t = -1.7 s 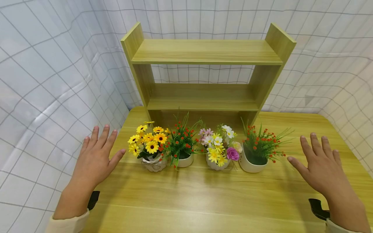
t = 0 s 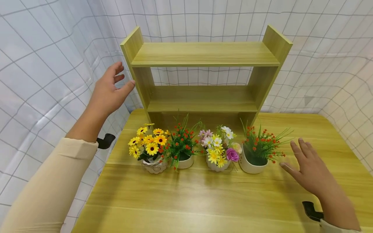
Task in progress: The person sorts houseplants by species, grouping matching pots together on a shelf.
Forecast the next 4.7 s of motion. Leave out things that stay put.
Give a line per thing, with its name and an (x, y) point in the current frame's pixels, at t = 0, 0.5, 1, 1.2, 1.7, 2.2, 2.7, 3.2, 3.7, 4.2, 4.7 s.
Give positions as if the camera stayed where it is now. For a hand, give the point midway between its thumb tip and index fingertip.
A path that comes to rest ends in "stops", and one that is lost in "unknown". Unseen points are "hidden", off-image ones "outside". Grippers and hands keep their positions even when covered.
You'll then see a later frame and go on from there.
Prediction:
red-flowered grass plant in white pot: (255, 155) (255, 155) (255, 155) (255, 155) (255, 155) (255, 155) (255, 155) (259, 154) (267, 144) (276, 126) (283, 89)
left hand: (122, 71) (129, 65) (134, 67) (134, 68) (134, 73) (133, 74) stops
right hand: (280, 152) (271, 153) (260, 152) (257, 153) (251, 152) (248, 153) (249, 156) (254, 160) (260, 149) (268, 133) (277, 98)

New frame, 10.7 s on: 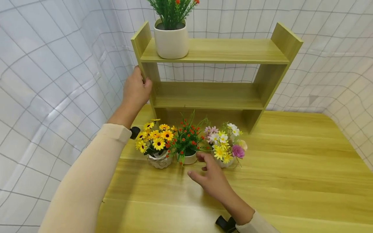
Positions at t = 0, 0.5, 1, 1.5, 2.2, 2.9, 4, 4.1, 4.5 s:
red-flowered grass plant in white pot: (187, 145) (187, 145) (188, 144) (188, 143) (187, 143) (186, 145) (211, 115) (215, 108) (227, 81)
right hand: (186, 162) (186, 153) (180, 150) (177, 150) (181, 148) (181, 151) (204, 128) (207, 123) (218, 95)

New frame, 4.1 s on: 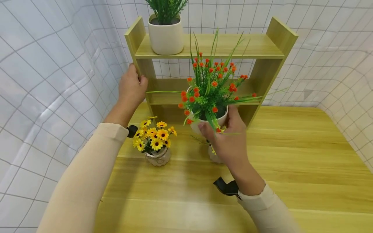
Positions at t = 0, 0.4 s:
red-flowered grass plant in white pot: (210, 105) (223, 77)
right hand: (203, 119) (214, 92)

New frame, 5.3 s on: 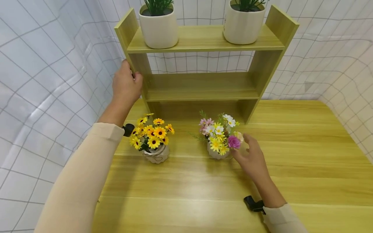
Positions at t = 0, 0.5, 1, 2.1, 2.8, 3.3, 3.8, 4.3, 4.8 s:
mixed daisies and purple rose in ribbed pot: (220, 137) (220, 137) (220, 137) (232, 116) (239, 87) (237, 77) (234, 75) (232, 72) (231, 69)
right hand: (232, 141) (220, 147) (216, 144) (225, 125) (233, 100) (232, 87) (227, 81) (224, 76) (224, 74)

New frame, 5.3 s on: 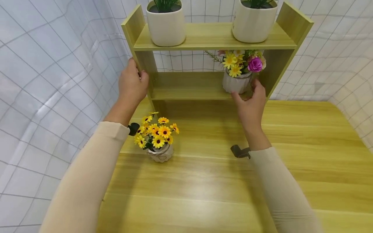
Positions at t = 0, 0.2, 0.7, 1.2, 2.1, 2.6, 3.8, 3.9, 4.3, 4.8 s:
yellow sunflowers in ribbed pot: (157, 138) (157, 138) (157, 138) (157, 138) (157, 138) (157, 138) (180, 113) (182, 110) (186, 91) (181, 73)
right hand: (235, 85) (226, 95) (195, 117) (171, 134) (154, 145) (157, 146) (177, 123) (179, 120) (183, 103) (178, 87)

